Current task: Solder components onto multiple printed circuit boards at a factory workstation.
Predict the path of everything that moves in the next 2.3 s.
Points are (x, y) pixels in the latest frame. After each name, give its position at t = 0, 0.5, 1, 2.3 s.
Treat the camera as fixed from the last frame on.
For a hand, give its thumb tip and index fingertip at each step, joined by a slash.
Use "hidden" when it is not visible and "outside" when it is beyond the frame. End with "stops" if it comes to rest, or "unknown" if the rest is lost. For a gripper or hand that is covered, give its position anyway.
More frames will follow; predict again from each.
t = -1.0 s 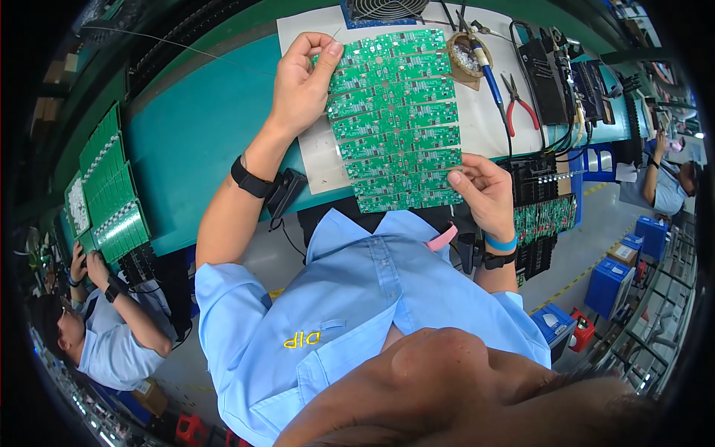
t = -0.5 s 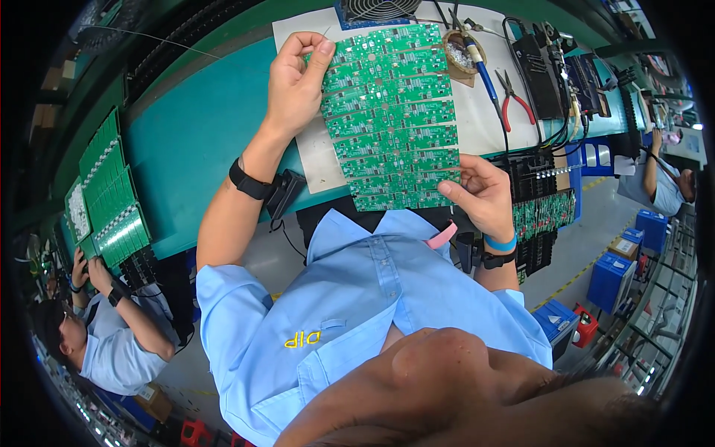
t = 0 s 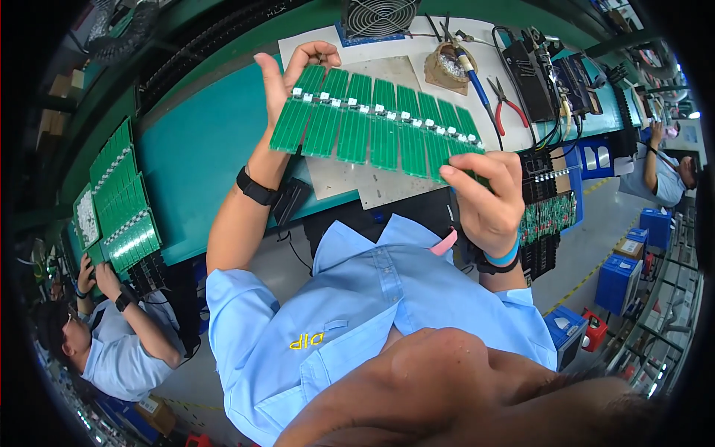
green circuit board panel: (378, 121) (372, 118) (369, 120) (571, 209)
left hand: (251, 54)/(330, 50) (241, 56)/(323, 52) (241, 55)/(320, 53) (302, 53)/(308, 57)

